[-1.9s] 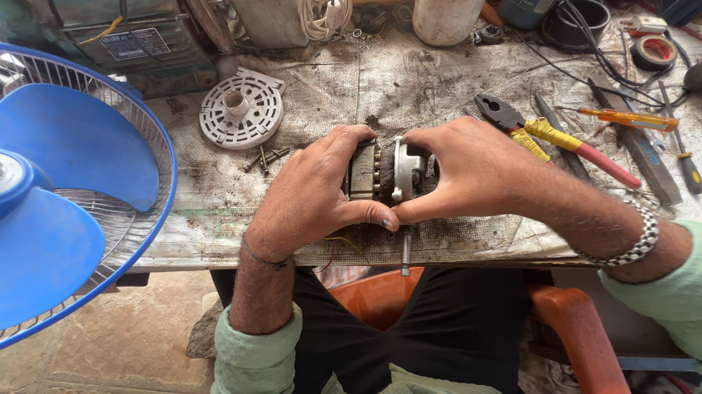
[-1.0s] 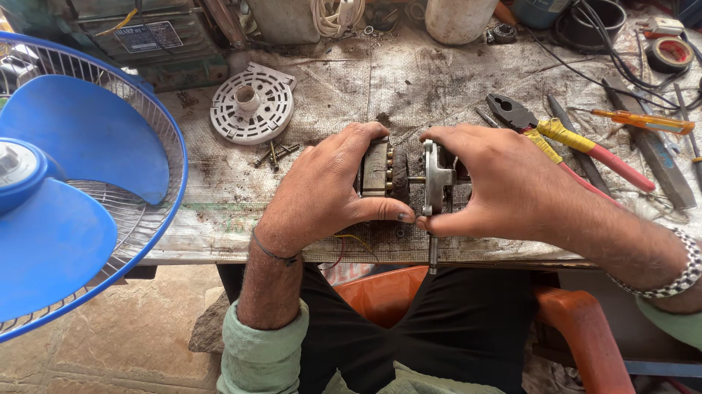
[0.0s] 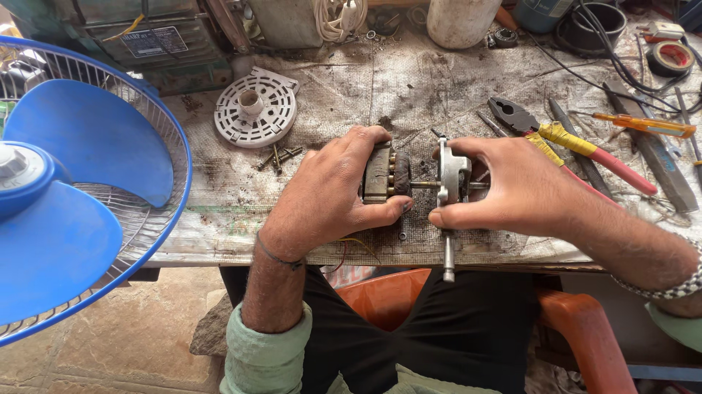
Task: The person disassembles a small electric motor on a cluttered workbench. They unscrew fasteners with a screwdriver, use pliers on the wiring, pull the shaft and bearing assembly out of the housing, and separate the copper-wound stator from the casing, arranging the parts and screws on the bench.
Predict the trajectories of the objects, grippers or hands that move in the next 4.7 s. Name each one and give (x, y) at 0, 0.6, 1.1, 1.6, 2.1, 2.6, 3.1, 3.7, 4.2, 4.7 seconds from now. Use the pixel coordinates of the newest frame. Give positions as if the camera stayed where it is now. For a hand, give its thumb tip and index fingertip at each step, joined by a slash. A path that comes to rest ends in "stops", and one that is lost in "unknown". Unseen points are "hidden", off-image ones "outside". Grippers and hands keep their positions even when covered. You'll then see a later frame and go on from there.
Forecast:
grey metal motor end cover with pivot pin: (452, 177) (458, 190) (640, 132) (542, 100) (505, 71) stops
right hand: (442, 225)/(446, 169) (444, 229)/(447, 139) (581, 184)/(608, 72) (537, 152)/(536, 65) (543, 87)/(566, 37) (428, 264)/(417, 247) (418, 249)/(416, 239) (421, 244)/(425, 239) (433, 236)/(420, 223) (418, 239)/(423, 231)

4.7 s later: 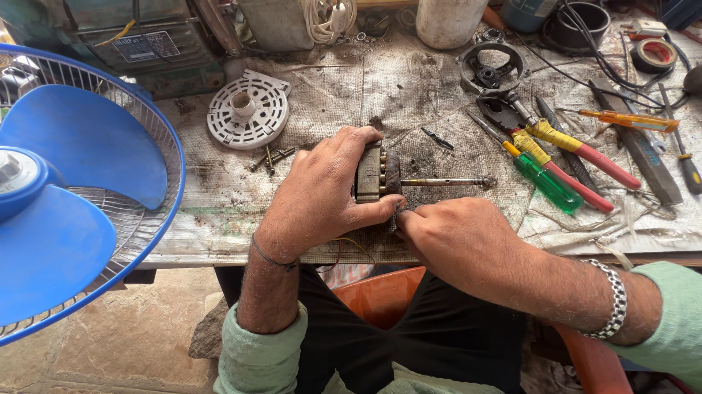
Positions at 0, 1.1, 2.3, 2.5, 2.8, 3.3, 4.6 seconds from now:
copper-wound stator with coloured wires: (376, 173) (378, 173) (397, 177) (391, 171) (381, 178) (373, 187) (375, 190)
rotor shaft with rear housing and gearbox: (412, 182) (414, 182) (427, 178) (424, 177) (417, 189) (409, 194) (408, 201)
left hand: (403, 208)/(374, 134) (402, 208)/(374, 133) (419, 202)/(381, 130) (415, 199)/(378, 130) (402, 212)/(385, 138) (383, 240)/(374, 136) (383, 242)/(381, 146)
right hand: (412, 237)/(416, 229) (422, 235)/(432, 223) (380, 84)/(378, 67) (480, 159)/(475, 131) (476, 205)/(479, 188) (463, 208)/(472, 196) (461, 211)/(473, 221)

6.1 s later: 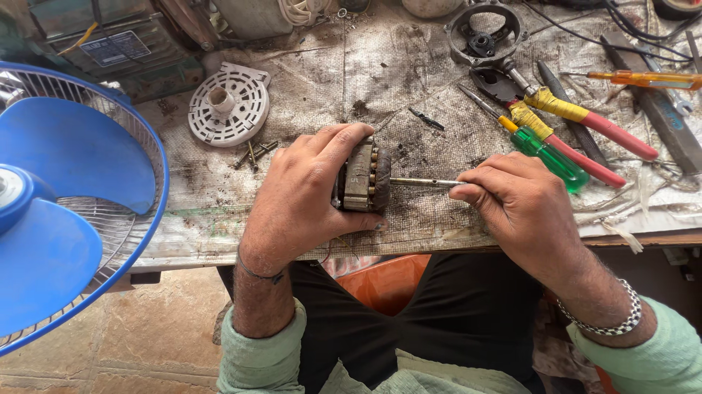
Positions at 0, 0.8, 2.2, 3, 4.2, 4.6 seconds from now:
copper-wound stator with coloured wires: (365, 177) (371, 172) (399, 184) (435, 160) (445, 164) (454, 163)
rotor shaft with rear housing and gearbox: (403, 181) (345, 178) (361, 191) (385, 161) (375, 162) (375, 160)
left hand: (379, 228)/(366, 125) (366, 224)/(358, 117) (382, 230)/(377, 134) (352, 209)/(363, 121) (349, 199)/(353, 144) (352, 198)/(354, 145)
right hand: (454, 196)/(464, 183) (403, 223)/(422, 132) (405, 218)/(396, 135) (429, 208)/(432, 120) (430, 217)/(434, 129) (430, 215)/(444, 130)

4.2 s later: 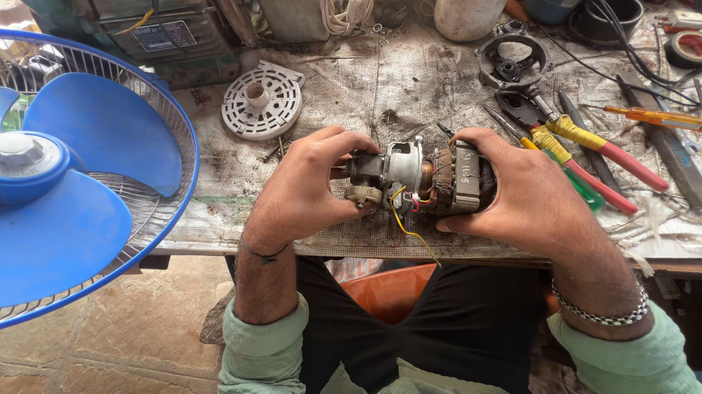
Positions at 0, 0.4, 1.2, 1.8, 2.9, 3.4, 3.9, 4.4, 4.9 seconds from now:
copper-wound stator with coloured wires: (463, 178) (473, 178) (498, 163) (518, 167) (584, 146) (580, 159) (585, 143) (486, 161) (430, 180)
rotor shaft with rear housing and gearbox: (397, 170) (399, 167) (391, 164) (383, 165) (377, 172) (384, 173) (370, 161) (344, 121) (349, 119)
left hand: (367, 203)/(378, 150) (372, 202)/(379, 151) (372, 198)/(368, 144) (365, 195)/(361, 141) (351, 213)/(356, 146) (385, 237)/(412, 160) (379, 200)/(368, 147) (364, 156)/(327, 111) (370, 149)/(338, 90)
right hand: (445, 228)/(455, 144) (446, 226)/(465, 146) (468, 210)/(502, 125) (495, 214)/(522, 137) (577, 213)/(585, 87) (586, 224)/(576, 106) (569, 208)/(592, 87) (465, 215)/(491, 121) (413, 221)/(441, 134)

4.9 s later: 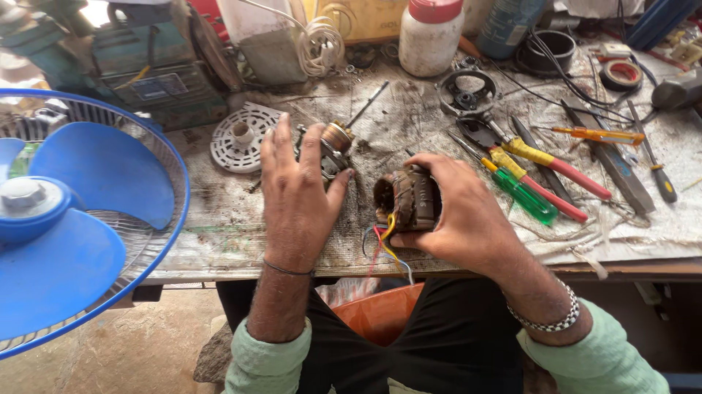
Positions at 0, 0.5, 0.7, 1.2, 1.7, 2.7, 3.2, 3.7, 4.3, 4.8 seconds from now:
copper-wound stator with coloured wires: (407, 200) (434, 205) (436, 203) (431, 210) (424, 204) (428, 219) (425, 259) (433, 257) (437, 218) (428, 213)
left hand: (351, 175)/(317, 124) (427, 236)/(389, 176) (459, 284)/(408, 182) (448, 278)/(399, 178) (419, 229)/(397, 173) (445, 282)/(399, 189) (401, 263)/(395, 232) (415, 278)/(404, 225) (414, 244)/(420, 179) (373, 199)/(375, 164)
right hand: (394, 240)/(413, 158) (412, 246)/(456, 175) (412, 244)/(458, 170) (407, 249)/(458, 184) (406, 237)/(449, 174) (418, 252)/(457, 189) (436, 265)/(455, 236) (465, 277)/(479, 258) (432, 277)/(477, 194) (404, 240)/(422, 169)

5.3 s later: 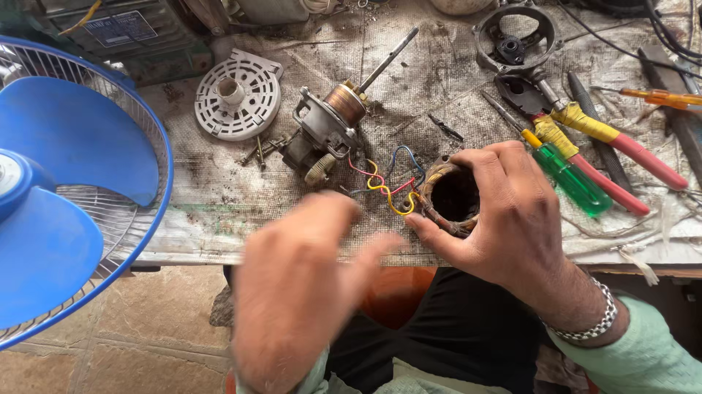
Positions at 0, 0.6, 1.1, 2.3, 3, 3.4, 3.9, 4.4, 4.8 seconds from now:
copper-wound stator with coloured wires: (453, 197) (444, 194) (440, 198) (449, 189) (456, 179) (457, 179) (454, 178) stops
left hand: (400, 247)/(352, 205) (435, 237)/(434, 150) (416, 235)/(416, 161) (445, 224)/(428, 159) (460, 249)/(437, 134) (464, 244)/(438, 133) (458, 240)/(427, 128) (455, 234)/(428, 130) (446, 232)/(426, 131)
right hand: (412, 219)/(459, 157) (447, 247)/(466, 165) (421, 246)/(469, 168) (461, 206)/(470, 200) (467, 197)/(483, 195) (478, 185)/(494, 183) (485, 185)/(501, 180) (469, 191)/(482, 189) (466, 198)/(479, 188)

